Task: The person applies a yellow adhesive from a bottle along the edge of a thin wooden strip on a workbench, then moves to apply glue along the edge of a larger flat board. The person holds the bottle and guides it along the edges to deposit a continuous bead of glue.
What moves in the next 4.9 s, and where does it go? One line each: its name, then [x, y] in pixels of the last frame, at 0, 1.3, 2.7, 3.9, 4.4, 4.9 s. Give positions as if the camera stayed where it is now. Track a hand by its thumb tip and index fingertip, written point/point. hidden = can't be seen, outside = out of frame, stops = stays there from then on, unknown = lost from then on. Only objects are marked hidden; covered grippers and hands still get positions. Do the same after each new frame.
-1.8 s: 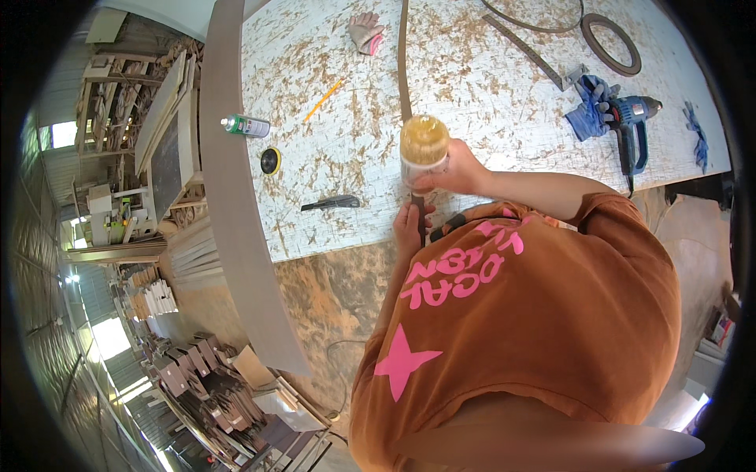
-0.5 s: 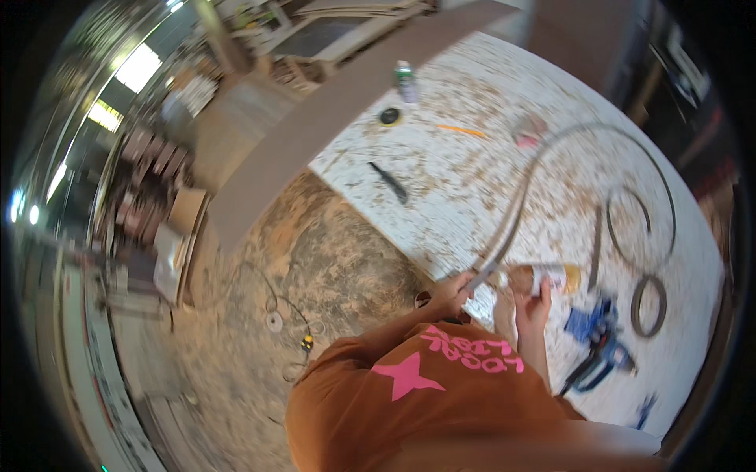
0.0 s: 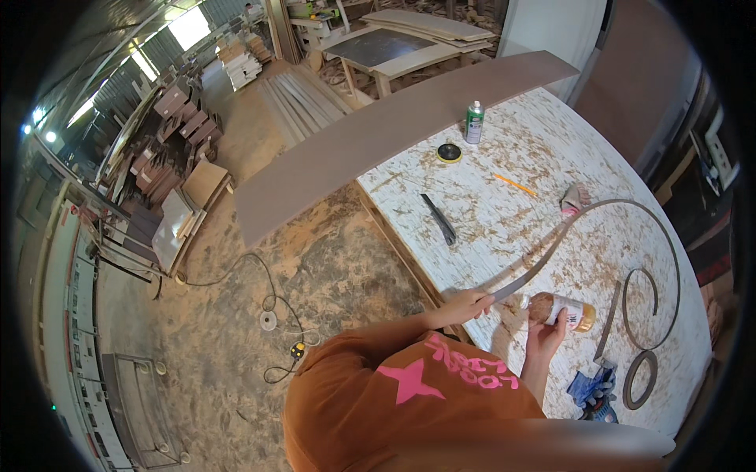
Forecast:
plastic bottle of yellow glue: [560, 312] [536, 258] [518, 258] [502, 260] [518, 271] [552, 255]
long thin brown edging strip: [567, 222] [542, 228] [562, 231] [580, 215] [563, 227] [564, 224]
left hand: [491, 298]/[485, 309] [456, 272]/[458, 283] [454, 279]/[455, 288] [545, 229]/[546, 241] [473, 256]/[481, 260] [461, 263]/[473, 264]
right hand: [565, 311]/[559, 298] [518, 259]/[533, 256] [503, 255]/[518, 251] [494, 262]/[503, 251] [516, 270]/[520, 263] [535, 253]/[553, 249]

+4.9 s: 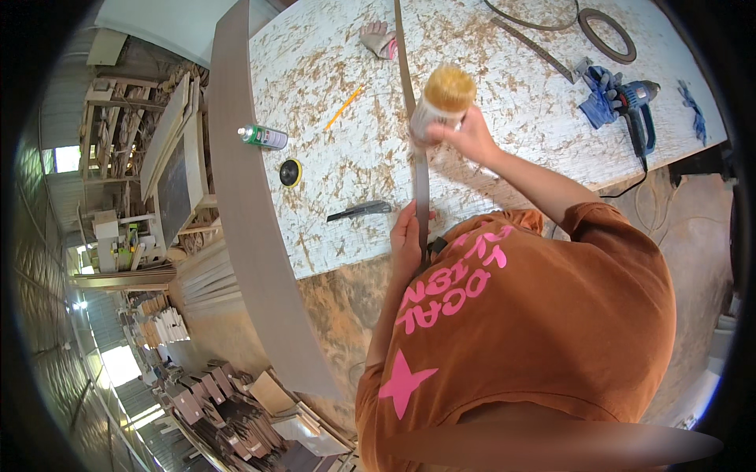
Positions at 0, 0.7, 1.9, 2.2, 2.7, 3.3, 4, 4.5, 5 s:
plastic bottle of yellow glue: [439, 109] [432, 91] [424, 96] [423, 98] [428, 103] [422, 153] [432, 120] [416, 150] [424, 142]
long thin brown edging strip: [405, 73] [407, 67] [406, 43] [407, 43] [408, 51] [417, 82] [409, 78] stops
left hand: [413, 217]/[419, 201] [412, 228]/[419, 212] [413, 232]/[420, 217] [413, 233]/[420, 219] [414, 232]/[421, 218] [410, 218]/[419, 210] [411, 210]/[420, 202] [410, 211]/[417, 203] [417, 216]/[423, 214]
right hand: [431, 131]/[432, 103] [420, 120]/[423, 102] [413, 112]/[419, 99] [412, 115]/[418, 100] [422, 115]/[428, 97] [417, 166]/[416, 128] [420, 157]/[425, 126] [408, 162]/[411, 131] [414, 178]/[416, 140]

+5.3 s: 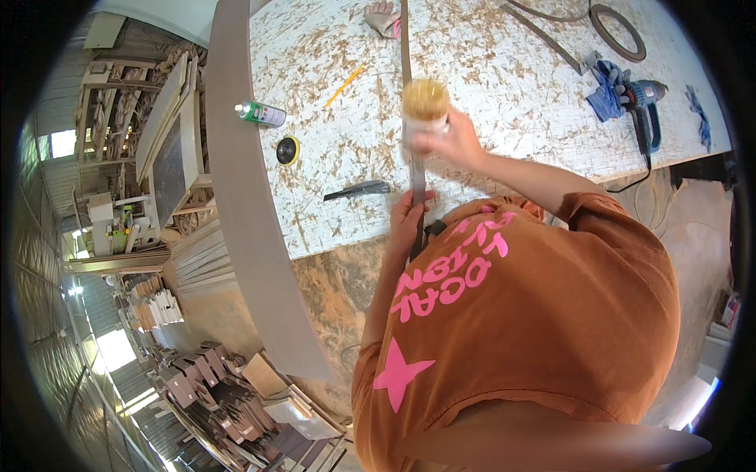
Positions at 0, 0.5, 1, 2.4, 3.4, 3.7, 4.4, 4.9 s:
plastic bottle of yellow glue: [425, 119] [417, 129] [424, 147] [422, 124] [459, 169] [462, 183] [466, 199] [443, 235]
long thin brown edging strip: [406, 57] [411, 65] [416, 68] [404, 62] [423, 98] [434, 107] [435, 163] [435, 161]
left hand: [421, 200]/[426, 190] [420, 201]/[425, 190] [417, 198]/[426, 195] [420, 211]/[426, 201] [464, 231]/[466, 223] [471, 240]/[474, 228] [459, 289]/[459, 269] [457, 289]/[457, 272]
right hand: [415, 153]/[418, 111] [412, 152]/[416, 114] [414, 159]/[415, 120] [412, 167]/[416, 121] [452, 193]/[444, 155] [461, 203]/[450, 170] [458, 225]/[458, 194] [440, 243]/[441, 212]

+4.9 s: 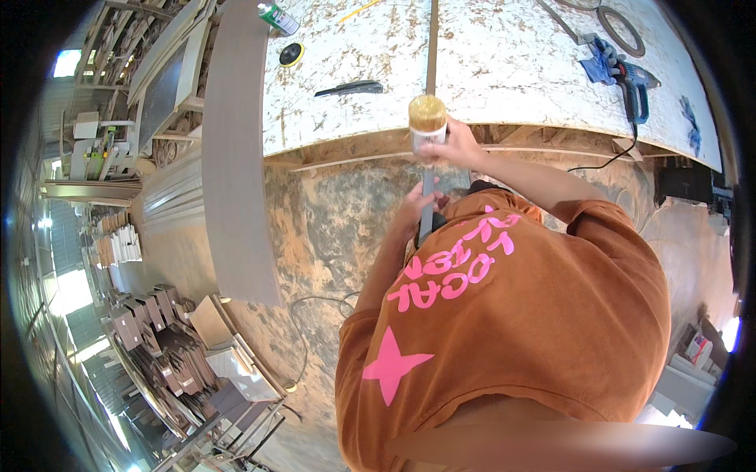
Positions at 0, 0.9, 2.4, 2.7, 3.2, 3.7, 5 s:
plastic bottle of yellow glue: [429, 130] [429, 130] [486, 112] [531, 115] [587, 123] [597, 114] [502, 165]
long thin brown edging strip: [432, 65] [433, 65] [431, 53] [431, 53] [431, 53] [431, 53] [452, 79]
left hand: [434, 195]/[436, 180] [432, 195]/[434, 178] [440, 203]/[435, 190] [460, 190]/[453, 177] [513, 140]/[505, 145] [500, 147]/[495, 147] [491, 214]/[491, 204]
right hand: [425, 134]/[430, 110] [424, 141]/[427, 114] [483, 109]/[481, 107] [539, 107]/[525, 102] [597, 117]/[577, 113] [605, 107]/[586, 108] [498, 184]/[489, 141]

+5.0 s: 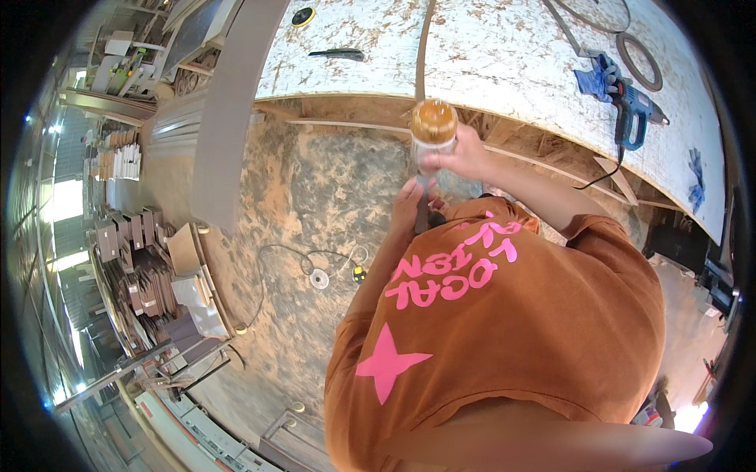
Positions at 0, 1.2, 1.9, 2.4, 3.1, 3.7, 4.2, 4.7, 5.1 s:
plastic bottle of yellow glue: [433, 135] [429, 157] [432, 154] [427, 137] [406, 155] [400, 149] [434, 111] [461, 97] [639, 112]
long thin brown edging strip: [422, 57] [422, 70] [426, 69] [411, 82] [413, 77] [407, 74] [407, 75] [436, 21] outside
left hand: [422, 185]/[428, 178] [421, 208]/[428, 203] [418, 213]/[425, 205] [411, 217]/[419, 211] [397, 213]/[404, 208] [393, 209]/[398, 201] [398, 214]/[402, 204] [436, 202]/[436, 191] [567, 125]/[549, 112]
right hand: [423, 151]/[426, 111] [416, 171]/[419, 135] [423, 170]/[429, 135] [414, 178]/[421, 146] [393, 184]/[397, 148] [384, 186]/[394, 143] [416, 132]/[426, 108] [457, 107]/[462, 94] [645, 113]/[629, 95]

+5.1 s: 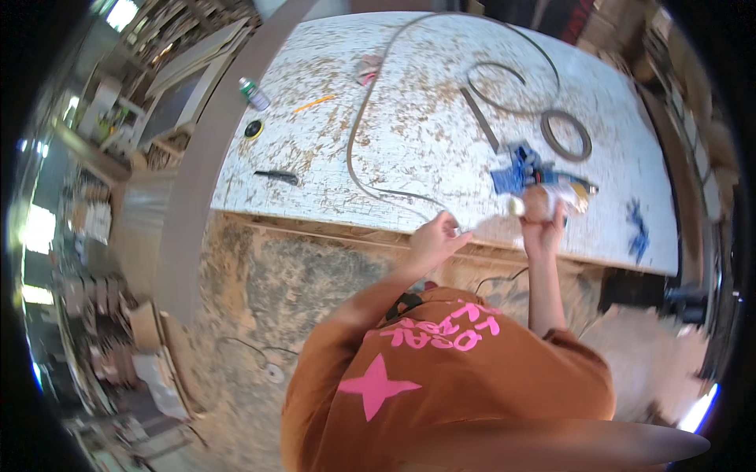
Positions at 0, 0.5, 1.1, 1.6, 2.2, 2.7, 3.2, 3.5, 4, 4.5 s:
plastic bottle of yellow glue: [550, 202] [451, 213] [252, 339] [187, 326] [167, 302] [160, 301] [163, 290] [164, 304] [151, 350] [152, 343]
left hand: [469, 239]/[454, 228] [390, 272]/[386, 268] [317, 405]/[321, 404] [221, 355]/[207, 351] [183, 300]/[176, 289] [170, 296]/[174, 293] [174, 295]/[178, 294] [164, 269]/[166, 264] [178, 239]/[181, 227] [182, 300]/[189, 312]
right hand: [557, 201]/[540, 187] [464, 203]/[441, 210] [244, 323]/[246, 337] [183, 316]/[183, 328] [166, 295]/[164, 297] [161, 297]/[158, 296] [162, 291]/[164, 283] [161, 308]/[168, 301] [151, 338]/[153, 344] [153, 334]/[156, 341]

